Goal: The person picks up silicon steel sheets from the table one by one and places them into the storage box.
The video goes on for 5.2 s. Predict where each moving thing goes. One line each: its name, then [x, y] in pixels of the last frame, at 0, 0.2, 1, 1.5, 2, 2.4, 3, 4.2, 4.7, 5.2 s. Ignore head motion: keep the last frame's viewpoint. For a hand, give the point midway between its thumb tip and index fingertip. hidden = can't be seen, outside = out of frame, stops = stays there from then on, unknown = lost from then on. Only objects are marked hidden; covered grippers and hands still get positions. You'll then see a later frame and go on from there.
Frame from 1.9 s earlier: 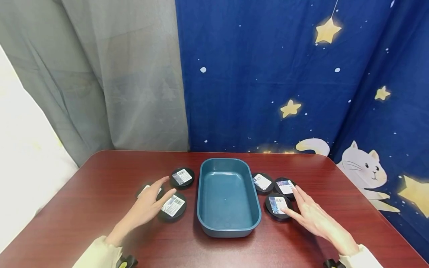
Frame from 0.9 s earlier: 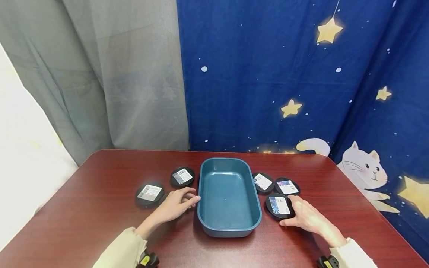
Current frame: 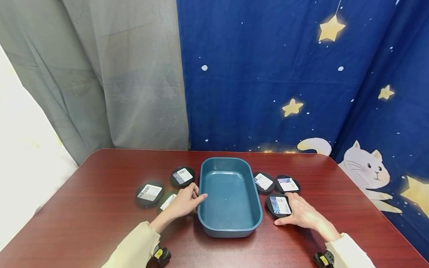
black round disc with white label: [280, 206] [280, 206] [281, 206] [283, 201] [280, 189] [271, 183] [257, 173] [231, 167] [226, 169] [226, 174]
right hand: [277, 210] [275, 208] [280, 208] [280, 202] [276, 191] [269, 184] [254, 175] [228, 169] [224, 171] [223, 175]

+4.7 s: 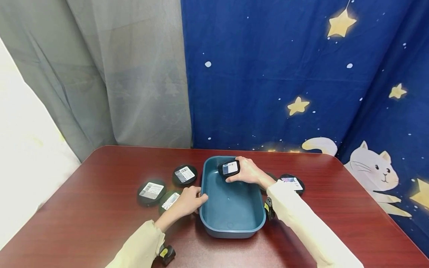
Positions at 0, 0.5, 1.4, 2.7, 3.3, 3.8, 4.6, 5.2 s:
black round disc with white label: [229, 168] [229, 173] [230, 177] stops
right hand: [227, 171] [226, 175] [228, 182] [232, 174] [243, 165] [255, 169] [282, 177] [290, 178]

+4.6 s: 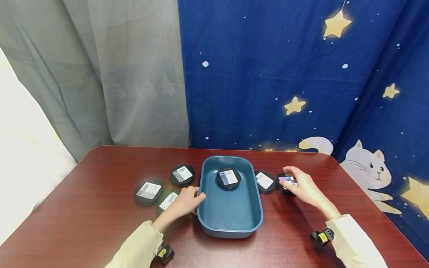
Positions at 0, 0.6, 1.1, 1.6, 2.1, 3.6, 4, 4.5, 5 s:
black round disc with white label: [288, 183] [288, 183] [288, 183] [288, 182] [288, 182] [282, 172] [276, 169] [268, 165] [255, 162]
right hand: [279, 176] [287, 177] [288, 182] [286, 186] [284, 186] [280, 173] [274, 171] [265, 167] [251, 164]

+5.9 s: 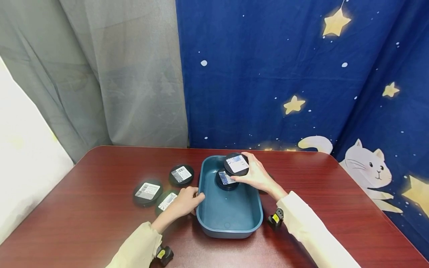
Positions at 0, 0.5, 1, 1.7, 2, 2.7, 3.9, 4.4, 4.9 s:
black round disc with white label: [237, 165] [230, 166] [228, 167] [226, 172] stops
right hand: [233, 165] [227, 166] [225, 168] [223, 172] [224, 172] [224, 175] [233, 166] [254, 164] [268, 169]

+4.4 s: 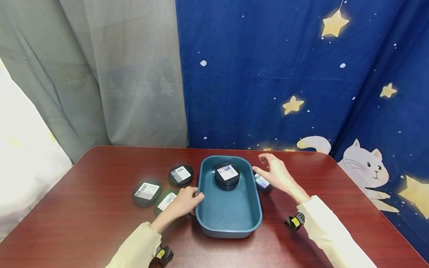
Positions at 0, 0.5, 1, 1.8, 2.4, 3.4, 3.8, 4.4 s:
right hand: [253, 163] [267, 169] [270, 177] [262, 183] [260, 184] [264, 183] [265, 182] [268, 180]

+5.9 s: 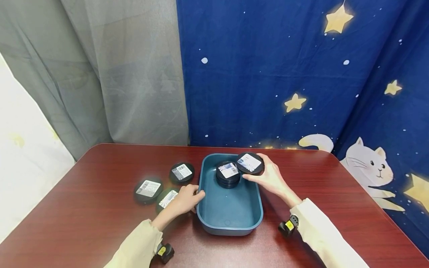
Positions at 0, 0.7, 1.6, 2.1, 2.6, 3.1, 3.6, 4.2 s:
black round disc with white label: [249, 164] [237, 163] [229, 164] stops
right hand: [247, 165] [235, 164] [227, 165] [227, 164] [226, 167] [226, 168] [229, 167] [242, 161]

